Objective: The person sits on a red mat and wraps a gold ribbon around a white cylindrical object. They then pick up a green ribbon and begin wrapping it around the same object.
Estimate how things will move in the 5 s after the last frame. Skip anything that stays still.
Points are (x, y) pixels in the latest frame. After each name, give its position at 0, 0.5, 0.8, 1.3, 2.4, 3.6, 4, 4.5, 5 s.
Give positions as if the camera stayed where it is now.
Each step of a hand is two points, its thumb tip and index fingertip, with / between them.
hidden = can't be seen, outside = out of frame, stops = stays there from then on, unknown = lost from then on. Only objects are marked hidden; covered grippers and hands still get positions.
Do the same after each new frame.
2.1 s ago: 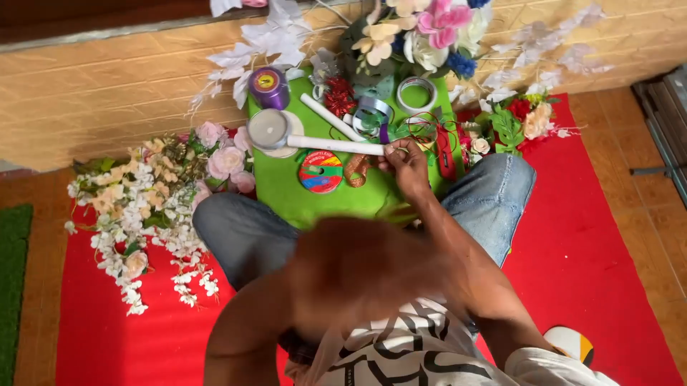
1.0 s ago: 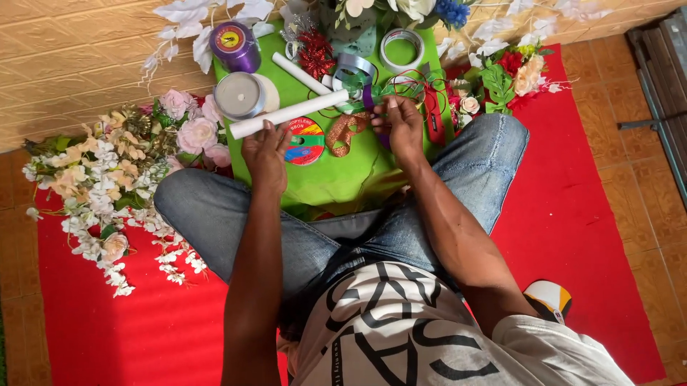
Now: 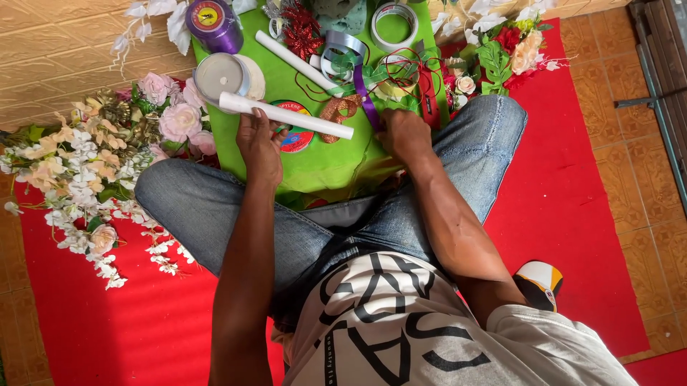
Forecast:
white cylindrical tube: (287, 117) (286, 126) (288, 131) (296, 151) (291, 154) stops
purple ribbon strip: (366, 101) (352, 92) (278, 81) (319, 104) (354, 62) (336, 108) (375, 114) (322, 128) (355, 120)
left hand: (254, 109)/(262, 102) (258, 109)/(269, 102) (265, 111)/(283, 103) (285, 117)/(300, 116) (280, 115)/(290, 108) (284, 114)/(296, 112) (276, 113)/(290, 109) stops
right hand: (385, 129)/(382, 127) (376, 63)/(374, 58) (358, 65)/(347, 44) (352, 95)/(350, 97) (388, 34)/(395, 31) (363, 81)/(361, 69) (376, 72)/(374, 62) (340, 111)/(334, 105) (373, 98)/(378, 92)

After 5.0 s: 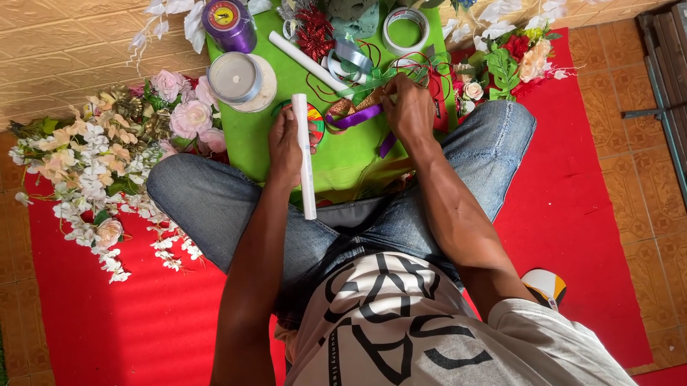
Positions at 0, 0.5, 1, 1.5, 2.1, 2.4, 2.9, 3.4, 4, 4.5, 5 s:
white cylindrical tube: (305, 157) (305, 155) (341, 110) (309, 89) (299, 78) (273, 56) (269, 67) (258, 70) (299, 83) (237, 73) (313, 105)
gold glitter ribbon: (356, 104) (350, 93) (361, 83) (335, 90) (335, 93) (309, 37) (321, 45) (291, 51) (336, 69) (320, 62) (352, 90)
purple ribbon strip: (368, 115) (368, 115) (368, 115) (368, 115) (368, 115) (368, 115) (368, 115) (338, 109) (316, 68) (314, 81) (314, 81)
left hand: (289, 112)/(301, 113) (290, 110)/(306, 110) (366, 86)/(361, 65) (331, 62)/(326, 41) (323, 54)/(315, 36) (281, 5)/outside (288, 26)/(271, 3) (269, 21)/outside (318, 45)/(305, 20) (237, 27)/(220, 4) (341, 77)/(332, 63)
right hand: (385, 101)/(390, 94) (382, 61)/(383, 47) (373, 77)/(370, 68) (369, 83)/(376, 52) (399, 48)/(401, 37) (395, 59)/(390, 52) (349, 137)/(351, 117) (354, 115)/(346, 122) (331, 92)/(324, 59) (357, 101)/(348, 102) (354, 84)/(351, 71)

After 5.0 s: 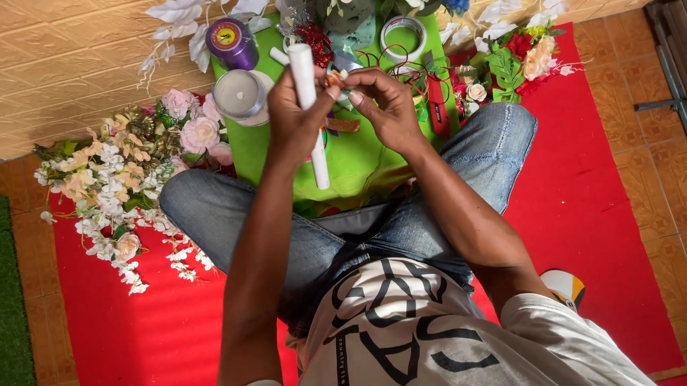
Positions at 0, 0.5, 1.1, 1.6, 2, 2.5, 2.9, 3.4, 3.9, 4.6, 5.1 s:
white cylindrical tube: (311, 118) (323, 132) (325, 131) (329, 134) (320, 148) (277, 132) (278, 121) (292, 100) (305, 88) (296, 90) (308, 111)
gold glitter ribbon: (339, 107) (347, 110) (349, 106) (353, 100) (357, 119) (362, 129) (365, 118) (374, 134) (373, 127) (373, 129) (371, 123)
left hand: (337, 90)/(328, 77) (344, 101)/(334, 92) (346, 101)/(337, 95) (331, 94)/(337, 80) (296, 105)/(321, 96) (233, 113)/(244, 98) (230, 112)/(235, 104) (256, 67)/(266, 67) (276, 66)/(268, 69) (258, 76)/(246, 73) (266, 131)/(260, 135)
right hand: (351, 95)/(347, 83) (359, 94)/(357, 90) (356, 90)/(360, 89) (357, 82)/(364, 82) (360, 99)/(370, 101) (374, 95)/(385, 98) (378, 88)/(389, 95) (374, 89)/(386, 99) (371, 91)/(385, 100) (368, 90)/(381, 99) (375, 84)/(373, 87)

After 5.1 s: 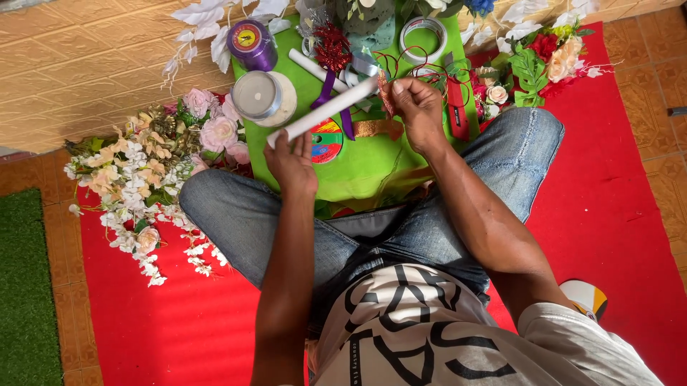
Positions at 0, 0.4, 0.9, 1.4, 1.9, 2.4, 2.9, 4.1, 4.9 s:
white cylindrical tube: (323, 112) (341, 102) (369, 117) (359, 134) (370, 149) (349, 172) (338, 154) (348, 168) (348, 170)
gold glitter ribbon: (386, 124) (390, 127) (393, 128) (379, 128) (390, 126) (372, 134) (369, 125) (366, 130) (368, 131)
left hand: (281, 131)/(275, 135) (304, 141)/(303, 139) (343, 150)/(341, 149) (366, 159)/(367, 154) (371, 163)/(373, 167) (342, 138)/(347, 134) (345, 121)/(349, 102) (351, 131)/(355, 117) (350, 130)/(358, 119)
right hand: (392, 85)/(389, 89) (388, 88)/(395, 67) (393, 83)/(396, 73) (369, 107)/(371, 99) (382, 96)/(388, 97) (361, 121)/(367, 121) (368, 115)/(372, 106) (364, 124)/(366, 121) (364, 124)/(363, 121)

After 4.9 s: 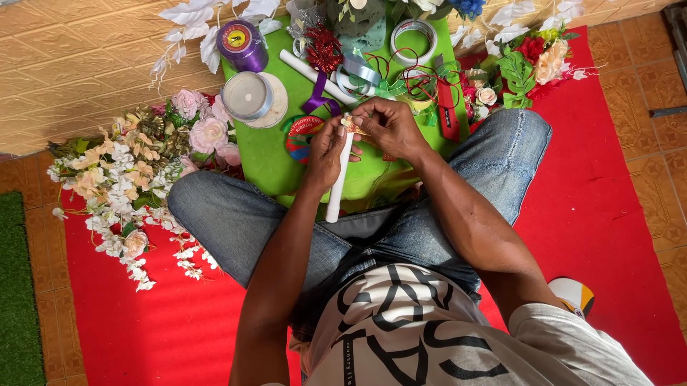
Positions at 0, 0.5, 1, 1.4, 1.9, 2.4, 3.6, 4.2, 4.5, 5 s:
left hand: (341, 129)/(350, 118) (350, 130)/(350, 122) (346, 128)/(350, 124) (345, 128)/(349, 124) (345, 128)/(347, 122) (350, 133)/(337, 123) (352, 136)/(347, 114) (352, 137)/(345, 117) (352, 136)/(347, 116) (345, 132)/(347, 115)

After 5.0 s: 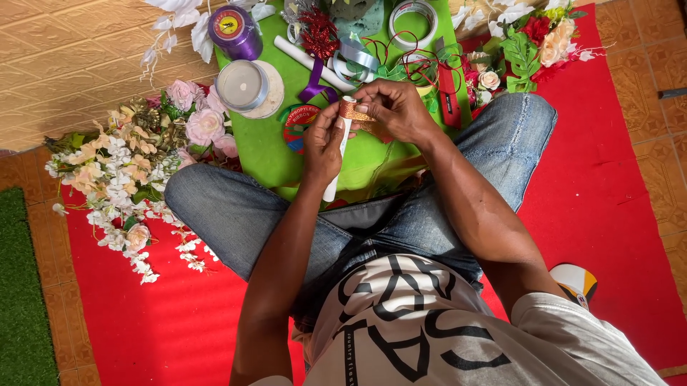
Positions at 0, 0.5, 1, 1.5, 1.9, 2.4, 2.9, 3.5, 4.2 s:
white cylindrical tube: (338, 149) (340, 156) (339, 159) (339, 163) (339, 164) (337, 162) (312, 150) (293, 144) (298, 145)
gold glitter ribbon: (362, 116) (363, 121) (360, 123) (361, 124) (361, 124) (362, 125) (340, 109) (322, 122) (324, 126)
sheer green ribbon: (393, 73) (393, 73) (393, 73) (393, 73) (393, 73) (393, 73) (386, 86) (375, 90) (367, 89)
left hand: (343, 122)/(344, 104) (344, 125)/(349, 110) (340, 118)/(349, 112) (337, 119)/(349, 117) (337, 121)/(347, 116) (342, 123)/(344, 118) (309, 112)/(307, 112) (275, 103)/(277, 102) (286, 102)/(286, 102)
right hand: (355, 112)/(356, 102) (353, 114)/(354, 108) (352, 115)/(352, 108) (350, 116)/(349, 109) (350, 118)/(347, 110) (352, 114)/(349, 108) (409, 56)/(403, 53) (382, 91)/(380, 77) (380, 45)/(380, 48)

